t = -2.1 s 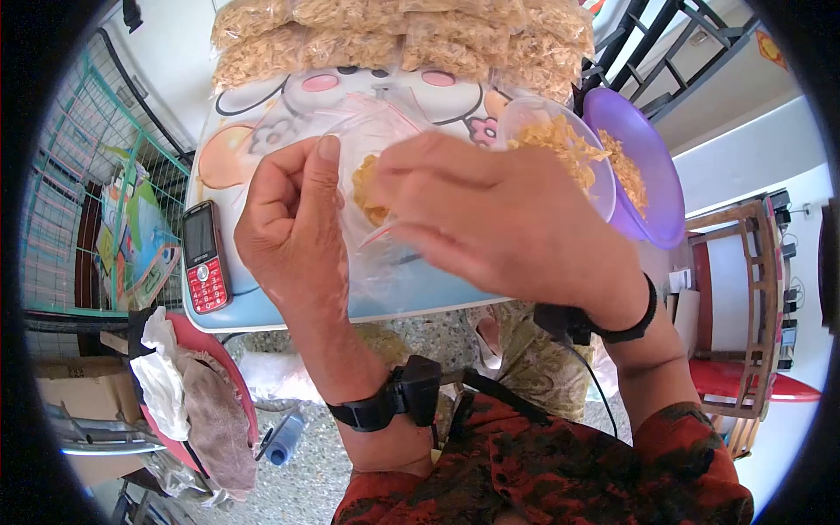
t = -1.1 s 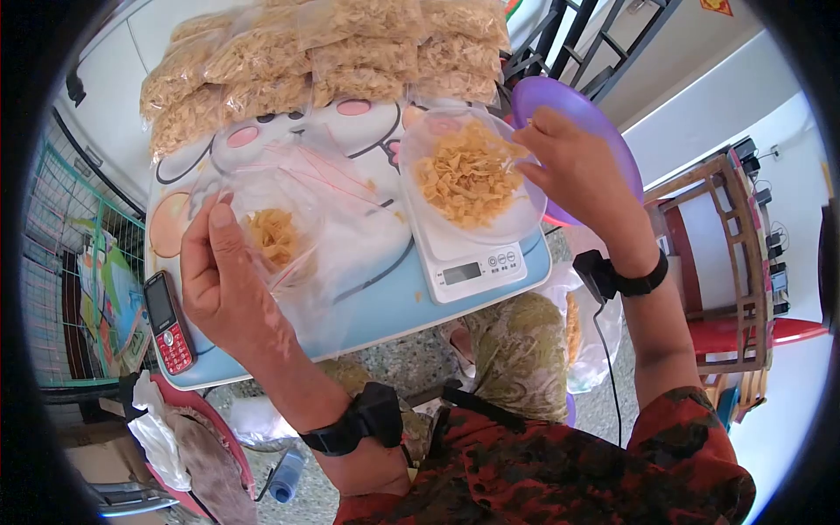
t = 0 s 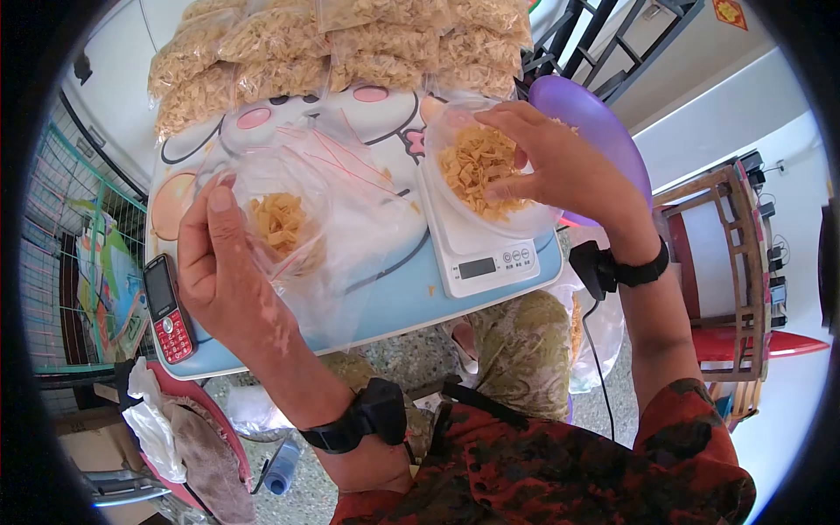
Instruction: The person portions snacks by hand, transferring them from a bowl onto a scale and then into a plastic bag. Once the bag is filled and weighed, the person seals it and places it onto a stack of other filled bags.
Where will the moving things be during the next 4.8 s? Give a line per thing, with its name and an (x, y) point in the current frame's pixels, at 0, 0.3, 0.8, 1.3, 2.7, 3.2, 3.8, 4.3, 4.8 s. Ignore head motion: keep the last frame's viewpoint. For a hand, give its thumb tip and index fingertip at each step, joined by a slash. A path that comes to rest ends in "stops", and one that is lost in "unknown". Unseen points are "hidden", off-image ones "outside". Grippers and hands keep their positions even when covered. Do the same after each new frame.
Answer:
clear zip bag partly filled with snacks: (281, 223) (282, 224) (281, 225) (286, 222) (294, 251) (295, 269) (291, 271) (281, 270) (270, 264)
handful of yellow snack chips: hidden hidden hidden hidden (517, 112) (286, 221) (278, 233) hidden hidden
left hand: (218, 194)/(224, 183) (217, 195)/(224, 182) (217, 195)/(222, 182) (223, 187)/(229, 174) (217, 204)/(232, 197) (226, 201)/(245, 198) (235, 203)/(248, 196) (221, 211)/(237, 204) (220, 210)/(231, 204)
right hand: (501, 183)/(483, 118) (490, 182)/(472, 146) (522, 161)/(524, 149) (508, 183)/(501, 130) (532, 92)/(508, 91) (282, 228)/(278, 212) (287, 238)/(284, 211) (297, 278)/(288, 250) (306, 299)/(286, 275)

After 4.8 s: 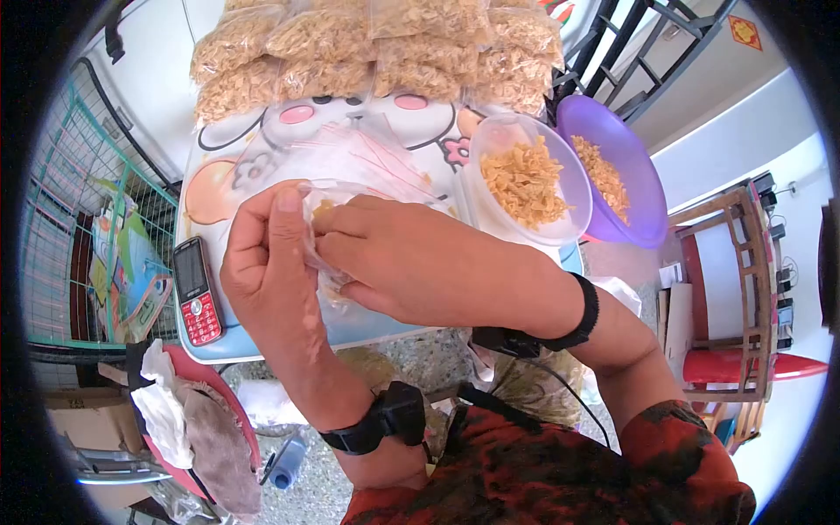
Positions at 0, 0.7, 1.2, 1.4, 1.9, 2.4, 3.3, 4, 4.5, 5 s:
clear zip bag partly filled with snacks: (328, 249) (358, 242) stops
handful of yellow snack chips: hidden hidden hidden hidden hidden hidden hidden (531, 163) (560, 139) (527, 154)
right hand: (357, 286)/(340, 261) (553, 201)/(536, 159) (572, 164)/(570, 154) (564, 163)/(562, 151) (549, 210)/(527, 159) (555, 179)/(549, 160) (529, 209)/(518, 153) (542, 170)/(535, 156) (578, 133)/(562, 127) (546, 143)/(526, 133)

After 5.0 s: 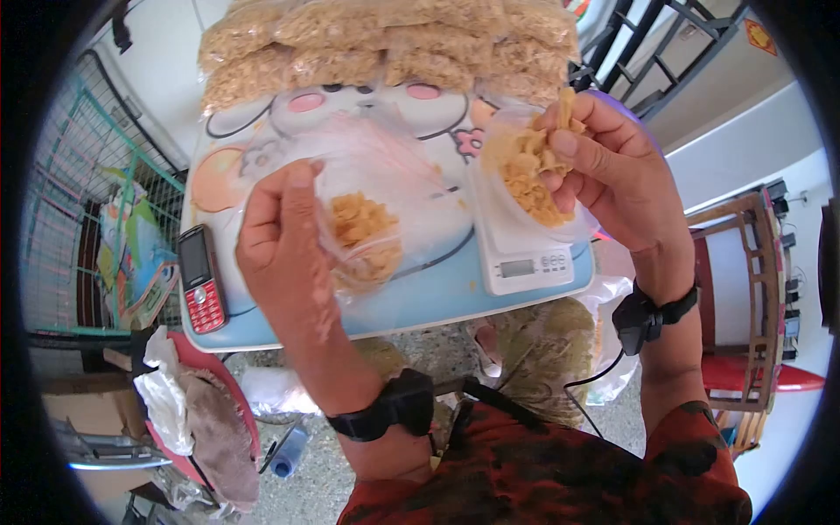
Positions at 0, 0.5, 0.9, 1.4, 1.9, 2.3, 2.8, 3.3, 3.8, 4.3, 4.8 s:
clear zip bag partly filled with snacks: (362, 232) (345, 246) (341, 252) (332, 277) (318, 268) (319, 238) (333, 233) (349, 226) (337, 229) (341, 228) (346, 225)
handful of yellow snack chips: (541, 147) (339, 204) (329, 213) hidden hidden hidden hidden hidden hidden hidden hidden
left hand: (296, 171)/(307, 168) (281, 175)/(299, 176) (278, 180)/(296, 179) (284, 186)/(297, 183) (267, 191)/(279, 190) (258, 185)/(273, 181) (249, 187)/(267, 183) (268, 175)/(277, 168) (250, 184)/(262, 175) (255, 180)/(269, 174) (266, 179)/(279, 176)
right hand: (561, 136)/(540, 125) (356, 208)/(354, 195) (348, 228)/(346, 199) (338, 245)/(339, 234) (358, 278)/(325, 251) (361, 278)/(328, 250) (587, 186)/(574, 155) (524, 173)/(524, 141) (562, 151)/(561, 144) (554, 192)/(548, 167) (533, 205)/(514, 174)

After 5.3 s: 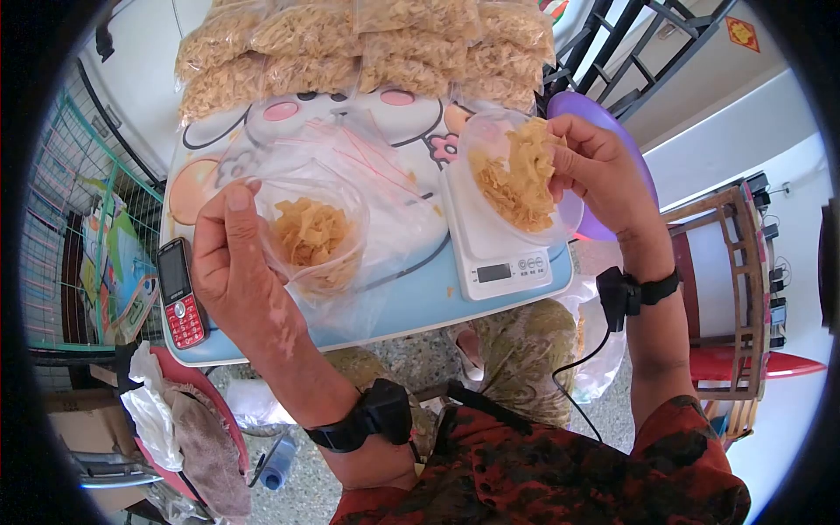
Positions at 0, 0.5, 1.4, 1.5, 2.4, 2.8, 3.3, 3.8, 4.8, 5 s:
clear zip bag partly filled with snacks: (315, 238) (320, 236) (316, 238) (314, 239) (318, 237) (319, 235) (322, 239) (316, 261) (313, 268) (312, 276)
handful of yellow snack chips: hidden hidden hidden hidden (522, 177) (559, 145) (405, 131) (306, 224) hidden hidden
left hand: (234, 194)/(247, 189) (236, 188)/(247, 179) (234, 192)/(248, 186) (232, 193)/(246, 187) (236, 189)/(250, 184) (236, 191)/(249, 184) (251, 184)/(272, 182) (254, 184)/(275, 185) (262, 188)/(278, 183) (269, 188)/(284, 185)
right hand: (549, 150)/(536, 143) (538, 180)/(533, 171) (520, 195)/(515, 174) (518, 197)/(515, 175) (533, 178)/(530, 164) (572, 140)/(556, 127) (411, 138)/(395, 100) (339, 219)/(317, 205) (343, 267)/(323, 254) (343, 285)/(334, 272)

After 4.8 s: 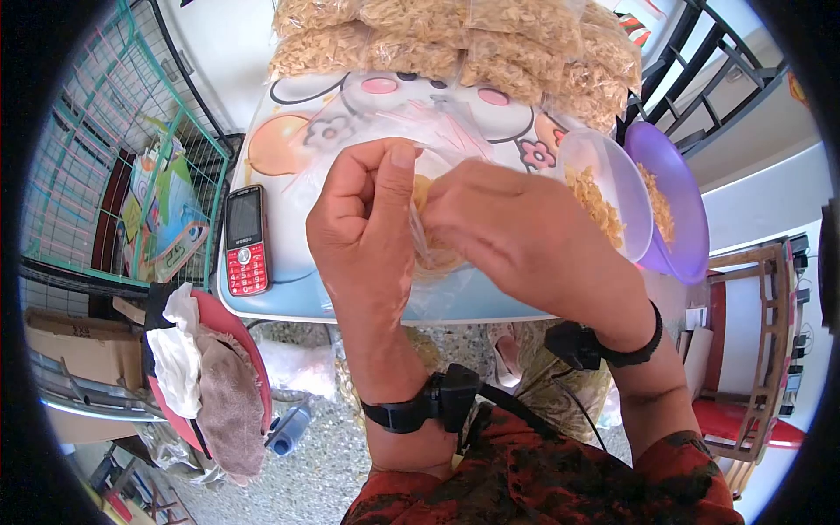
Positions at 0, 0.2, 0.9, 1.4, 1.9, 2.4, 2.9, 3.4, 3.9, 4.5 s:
clear zip bag partly filled with snacks: (430, 236) (431, 244) (429, 219) (438, 202) (430, 214) (444, 209) (444, 211) (443, 210) (440, 211) (436, 212)
left hand: (398, 147)/(408, 147) (408, 149)/(417, 150) (395, 148)/(404, 153) (405, 150)/(410, 153) (359, 145)/(367, 145) (382, 142)/(385, 143) (380, 144)/(385, 147) (379, 144)/(384, 143) (376, 143)/(382, 145) (371, 146)/(375, 144)
right hand: (461, 241)/(446, 225) (451, 259)/(443, 245) (464, 264)/(454, 251) (452, 261)/(457, 242) (638, 195)/(633, 172) (590, 214)/(583, 175) (632, 188)/(625, 173) (612, 208)/(605, 177) (597, 223)/(588, 197) (639, 171)/(629, 162)

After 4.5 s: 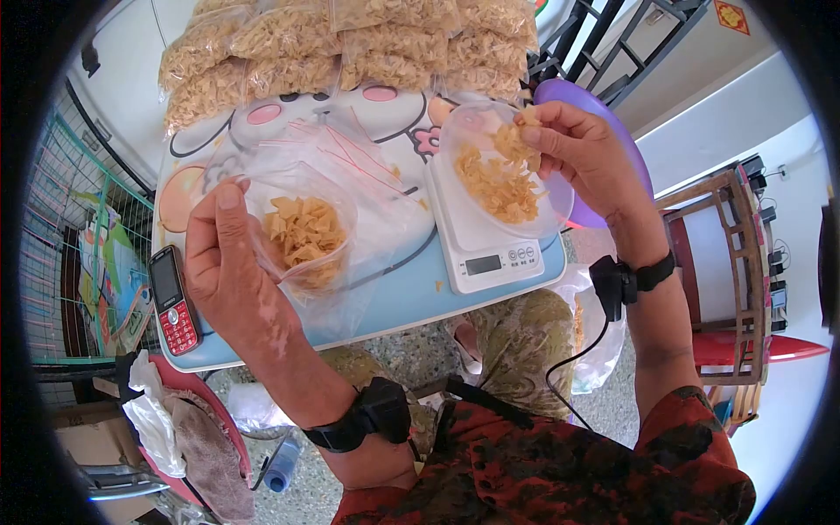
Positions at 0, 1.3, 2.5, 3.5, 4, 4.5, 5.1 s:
clear zip bag partly filled with snacks: (306, 238) (293, 250) (278, 255) (283, 254) (321, 258) (346, 268) (357, 249)
handful of yellow snack chips: (518, 139) (280, 227) hidden hidden hidden hidden hidden
left hand: (226, 194)/(235, 188) (229, 188)/(244, 186) (207, 206)/(225, 205) (205, 202)/(226, 199) (280, 226)/(271, 217) (308, 260)/(292, 253) (313, 244)/(309, 239)
right hand: (532, 132)/(521, 124) (316, 222)/(297, 204) (278, 226)/(246, 211) (351, 300)/(312, 272) (531, 389)/(521, 381) (549, 348)/(538, 344) (567, 372)/(558, 367)

